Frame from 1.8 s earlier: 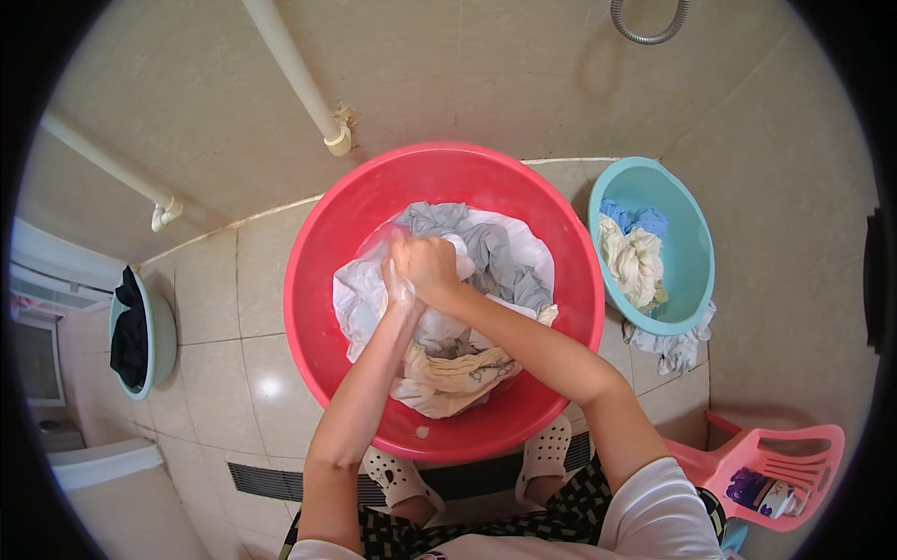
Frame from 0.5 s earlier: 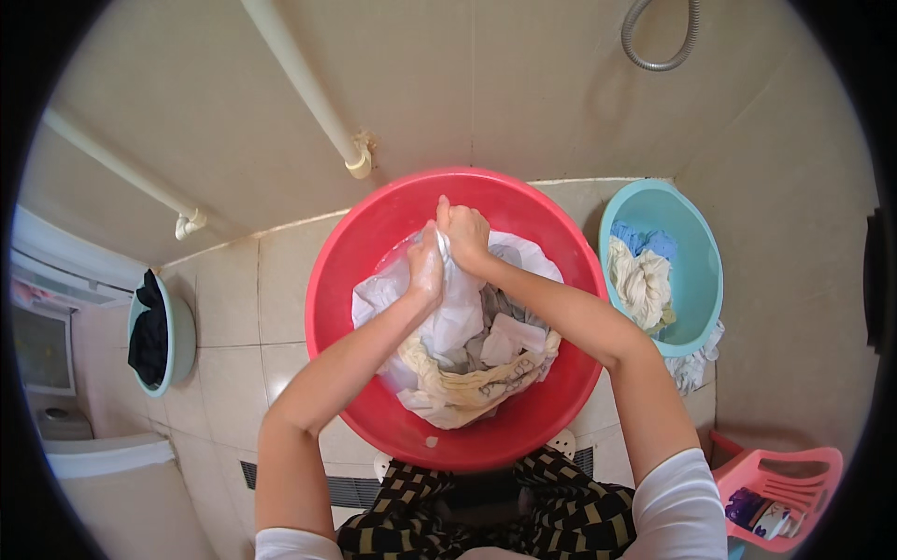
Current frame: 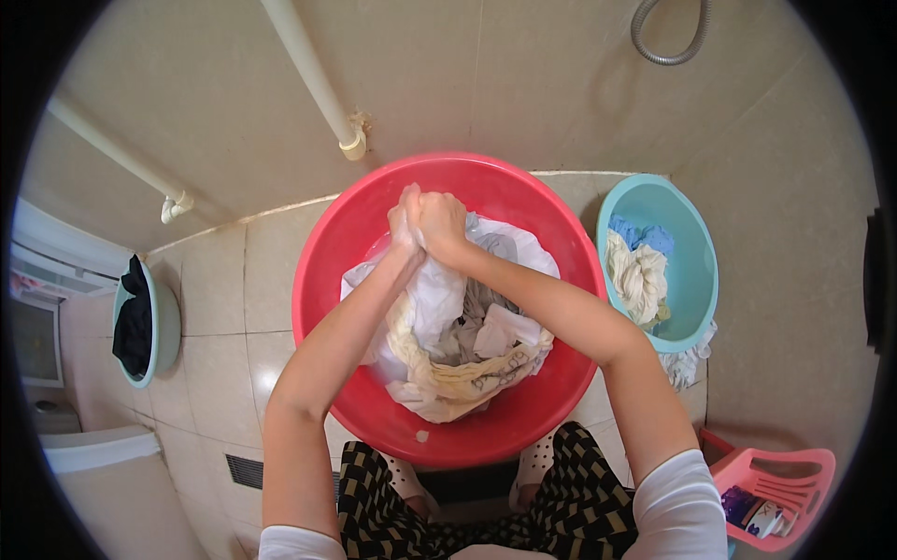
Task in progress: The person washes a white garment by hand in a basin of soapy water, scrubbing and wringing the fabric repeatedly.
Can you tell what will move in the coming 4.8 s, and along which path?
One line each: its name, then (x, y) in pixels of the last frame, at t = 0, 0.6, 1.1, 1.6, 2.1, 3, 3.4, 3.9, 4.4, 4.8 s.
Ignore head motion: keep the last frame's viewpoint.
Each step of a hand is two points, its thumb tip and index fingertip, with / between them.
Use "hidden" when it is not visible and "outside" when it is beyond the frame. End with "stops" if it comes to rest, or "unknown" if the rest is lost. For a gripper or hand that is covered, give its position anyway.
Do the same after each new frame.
white garment: (435, 287) (437, 297) (446, 293) (442, 302) stops
left hand: (414, 185)/(427, 200) (421, 189)/(432, 206) (433, 199)/(454, 210) (412, 214)/(427, 242) (431, 218)/(450, 238) (430, 216)/(449, 230) (430, 221)/(450, 234) (418, 224)/(442, 238) (414, 218)/(436, 238) (421, 224)/(440, 230)
right hand: (420, 185)/(426, 213) (426, 198)/(431, 227) (444, 179)/(449, 204) (431, 222)/(434, 251) (448, 211)/(452, 238) (443, 215)/(446, 243) (451, 205)/(448, 230) (436, 214)/(440, 241) (434, 226)/(435, 250) (434, 214)/(438, 240)

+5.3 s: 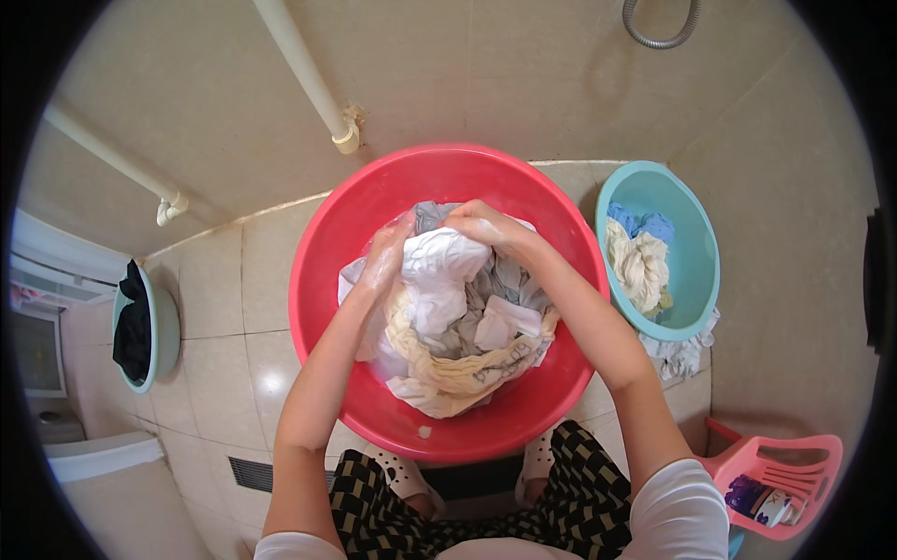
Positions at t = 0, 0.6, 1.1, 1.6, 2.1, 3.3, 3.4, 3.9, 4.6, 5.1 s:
white garment: (436, 274) (447, 273) (428, 260) (427, 231) (427, 247) (444, 264) (441, 282) (447, 277) (451, 273) (445, 282)
left hand: (412, 214)/(419, 243) (442, 279)/(433, 284) (392, 234)/(393, 249) (356, 215)/(354, 221) (380, 222)/(387, 229) (393, 210)/(405, 230) (396, 218)/(415, 231) (434, 220)/(456, 232) (429, 223)/(448, 228) (402, 221)/(414, 236)
right hand: (442, 220)/(444, 240) (463, 237)/(447, 251) (477, 199)/(463, 201) (529, 154)/(519, 141) (487, 188)/(484, 199) (385, 256)/(400, 273) (400, 232)/(413, 250) (448, 196)/(450, 221) (437, 204)/(444, 221) (410, 233)/(415, 253)

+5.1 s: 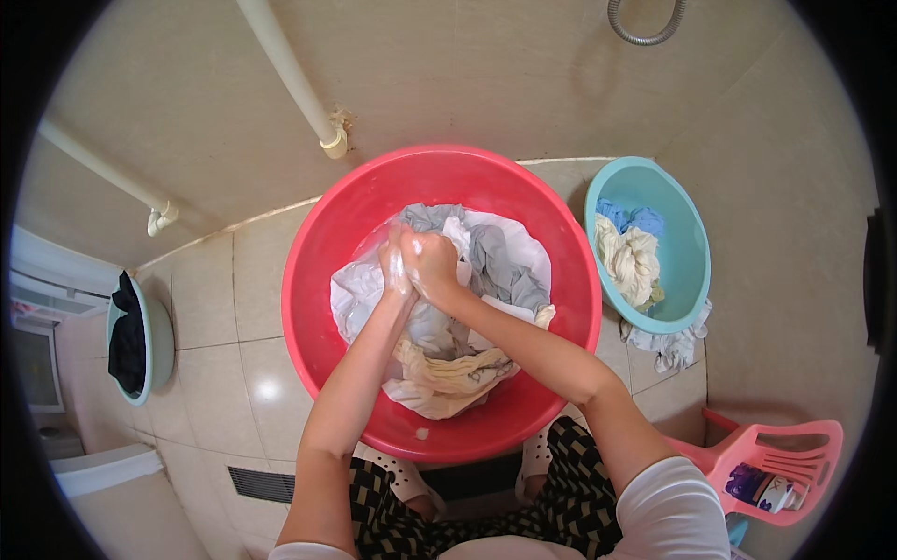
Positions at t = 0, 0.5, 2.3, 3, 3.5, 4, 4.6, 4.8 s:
white garment: (437, 283) (434, 286) (443, 259) (438, 284) (424, 287) (432, 285) (439, 287) (434, 274)
left hand: (392, 223)/(405, 237) (406, 222)/(423, 226) (385, 227)/(392, 249) (396, 228)/(415, 235) (390, 223)/(408, 231) (402, 225)/(422, 225) (391, 224)/(408, 229) (404, 224)/(432, 231)
right hand: (400, 235)/(406, 255) (413, 210)/(420, 232) (378, 252)/(389, 264) (400, 217)/(405, 237) (391, 220)/(401, 239) (410, 211)/(412, 231) (399, 218)/(408, 234) (431, 201)/(428, 218)

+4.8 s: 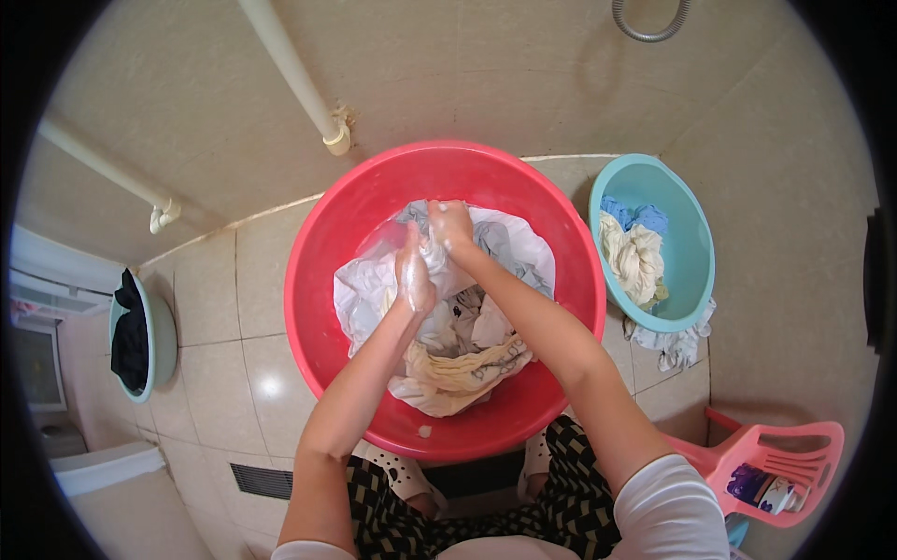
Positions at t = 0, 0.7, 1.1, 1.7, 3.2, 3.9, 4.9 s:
white garment: (436, 273) (427, 257) (432, 283) (447, 261) (431, 282) (441, 274) (441, 275)
left hand: (406, 222)/(433, 230) (379, 215)/(385, 235) (408, 232)/(431, 251) (386, 220)/(394, 245) (410, 232)/(429, 233) (388, 219)/(396, 240) (382, 223)/(394, 243)
right hand: (432, 199)/(430, 216) (433, 215)/(434, 223) (413, 220)/(426, 238) (390, 250)/(403, 265) (421, 207)/(429, 230) (395, 236)/(409, 255) (392, 240)/(406, 259)

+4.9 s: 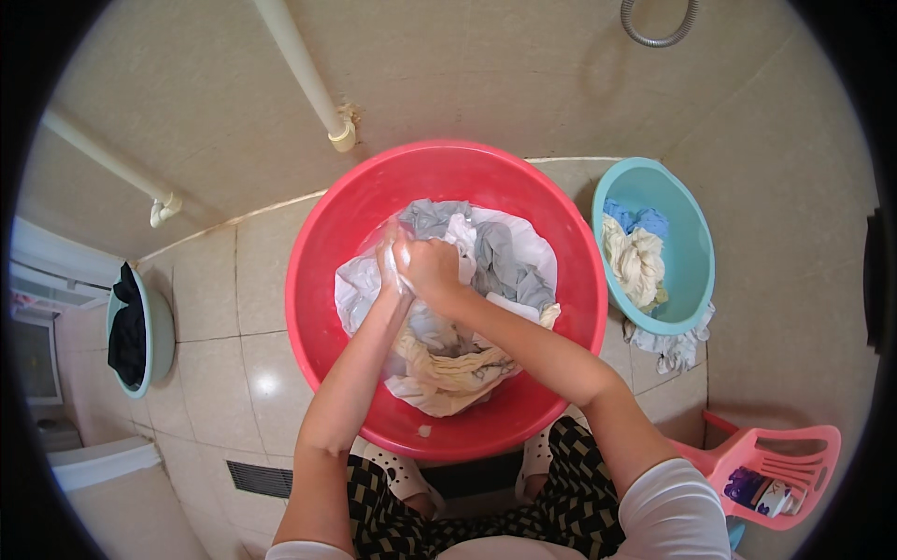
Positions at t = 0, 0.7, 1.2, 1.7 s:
left hand: (388, 220)/(400, 240) (393, 217)/(406, 238) (409, 220)/(434, 224) (388, 215)/(401, 242)
right hand: (397, 237)/(411, 256) (406, 235)/(417, 256) (425, 201)/(433, 225) (395, 253)/(410, 269)

